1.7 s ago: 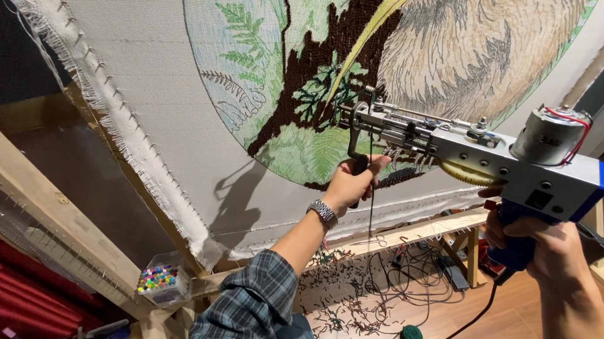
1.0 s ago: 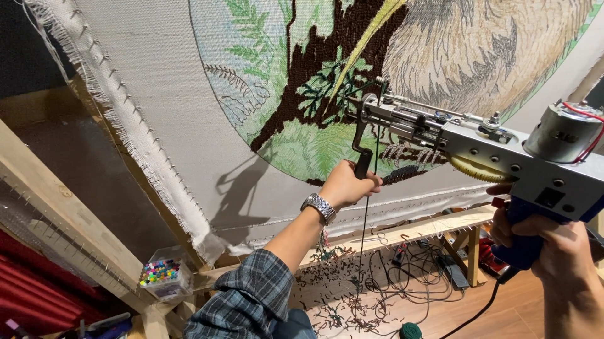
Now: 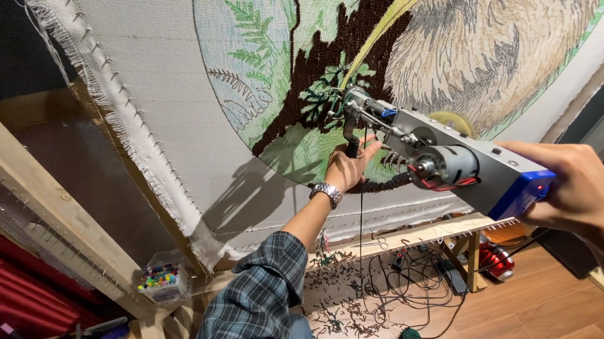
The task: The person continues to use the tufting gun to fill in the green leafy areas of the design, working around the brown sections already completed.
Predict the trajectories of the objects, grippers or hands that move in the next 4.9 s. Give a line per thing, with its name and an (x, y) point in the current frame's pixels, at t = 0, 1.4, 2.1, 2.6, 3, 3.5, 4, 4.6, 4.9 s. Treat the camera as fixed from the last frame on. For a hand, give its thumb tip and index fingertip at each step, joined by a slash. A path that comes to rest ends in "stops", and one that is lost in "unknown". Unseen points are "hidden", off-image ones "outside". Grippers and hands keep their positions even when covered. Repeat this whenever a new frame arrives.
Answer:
silver and blue tufting gun: (453, 158) (411, 100) (426, 113) (423, 112) (424, 106) (419, 108) (413, 105) (403, 107) (426, 135)
left hand: (353, 168)/(369, 158) (367, 117)/(359, 143) (371, 114)/(368, 133) (366, 116)/(344, 139) (369, 140)/(366, 125) (358, 116)/(354, 130) (353, 116)/(351, 122) (352, 120)/(346, 144) (355, 133)/(353, 135)
right hand: (519, 197)/(488, 151) (473, 102)/(439, 77) (491, 116)/(458, 91) (484, 122)/(448, 91) (479, 114)/(457, 97) (472, 125)/(447, 103) (464, 124)/(441, 98) (459, 128)/(433, 106) (483, 175)/(481, 159)

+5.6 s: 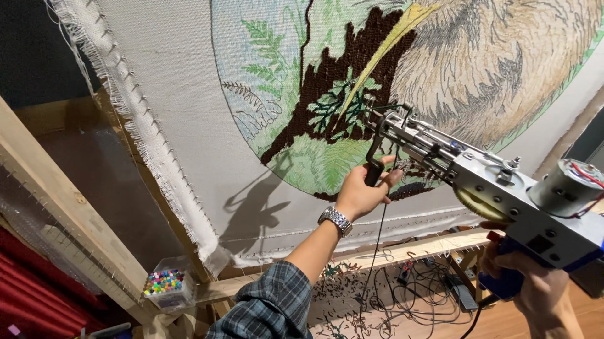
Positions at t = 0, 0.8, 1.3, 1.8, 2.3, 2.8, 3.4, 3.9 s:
silver and blue tufting gun: (505, 200) (512, 196) (504, 191) (457, 159) (442, 151) (407, 143) (410, 138) (417, 130)
left hand: (397, 178)/(395, 160) (399, 187)/(395, 194) (398, 189)/(386, 202) (385, 156)/(381, 156) (383, 149)/(379, 151) (363, 137)/(360, 137) (363, 131)/(361, 136) (370, 131)/(369, 135)
right hand: (497, 258)/(482, 224) (508, 262)/(483, 222) (504, 257)/(495, 234) (470, 201)/(480, 188) (459, 195)/(464, 167) (441, 187)/(430, 158) (464, 178)/(444, 143) (479, 158)/(445, 127)

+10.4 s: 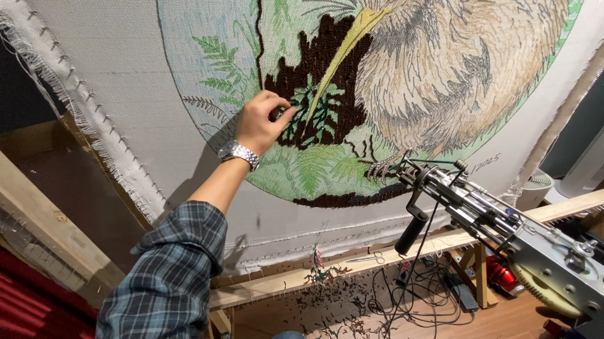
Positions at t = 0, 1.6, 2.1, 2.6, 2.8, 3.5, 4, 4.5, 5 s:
silver and blue tufting gun: hidden hidden hidden hidden (497, 256) (480, 244) (457, 208) (432, 162) (433, 157)
left hand: (295, 108)/(288, 107) (286, 113)/(280, 97) (310, 189)/(315, 166) (373, 234)/(376, 216) (385, 239)/(391, 221) (379, 232)/(377, 239) (362, 194)/(368, 197) (347, 152)/(345, 170) (348, 147)/(346, 151)

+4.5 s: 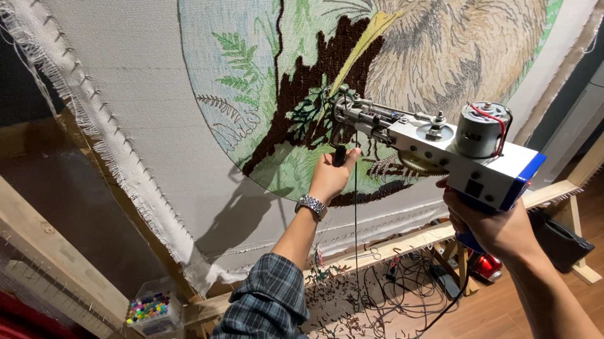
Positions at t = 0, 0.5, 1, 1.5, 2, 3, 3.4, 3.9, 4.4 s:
silver and blue tufting gun: (445, 155) (446, 151) (421, 135) (413, 126) (435, 132) (483, 161) (472, 158) (451, 147) (447, 148)
left hand: (360, 149)/(356, 166) (361, 144)/(355, 149) (351, 133)/(336, 156) (339, 122)/(320, 144) (356, 134)/(326, 141) (380, 162)/(381, 156) (377, 158)/(374, 159) (367, 150)/(363, 156) (360, 157)/(348, 160)
right hand: (444, 195)/(442, 189) (442, 187)/(442, 184) (419, 176)/(427, 180) (412, 162)/(424, 173) (431, 175)/(438, 179) (480, 209)/(461, 196) (469, 209)/(448, 197) (447, 198)/(438, 187) (455, 193)/(451, 184)

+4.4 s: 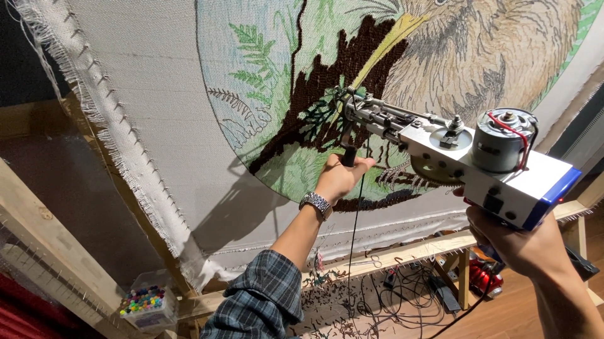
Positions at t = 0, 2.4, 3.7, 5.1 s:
silver and blue tufting gun: (464, 162) (417, 123) (527, 174) (511, 186)
left hand: (371, 164)/(357, 165) (356, 127)/(334, 128) (394, 155)/(396, 149) (383, 181)/(391, 164)
right hand: (471, 211)/(467, 200) (445, 168)/(437, 134) (520, 235)/(501, 203) (511, 245)/(485, 212)

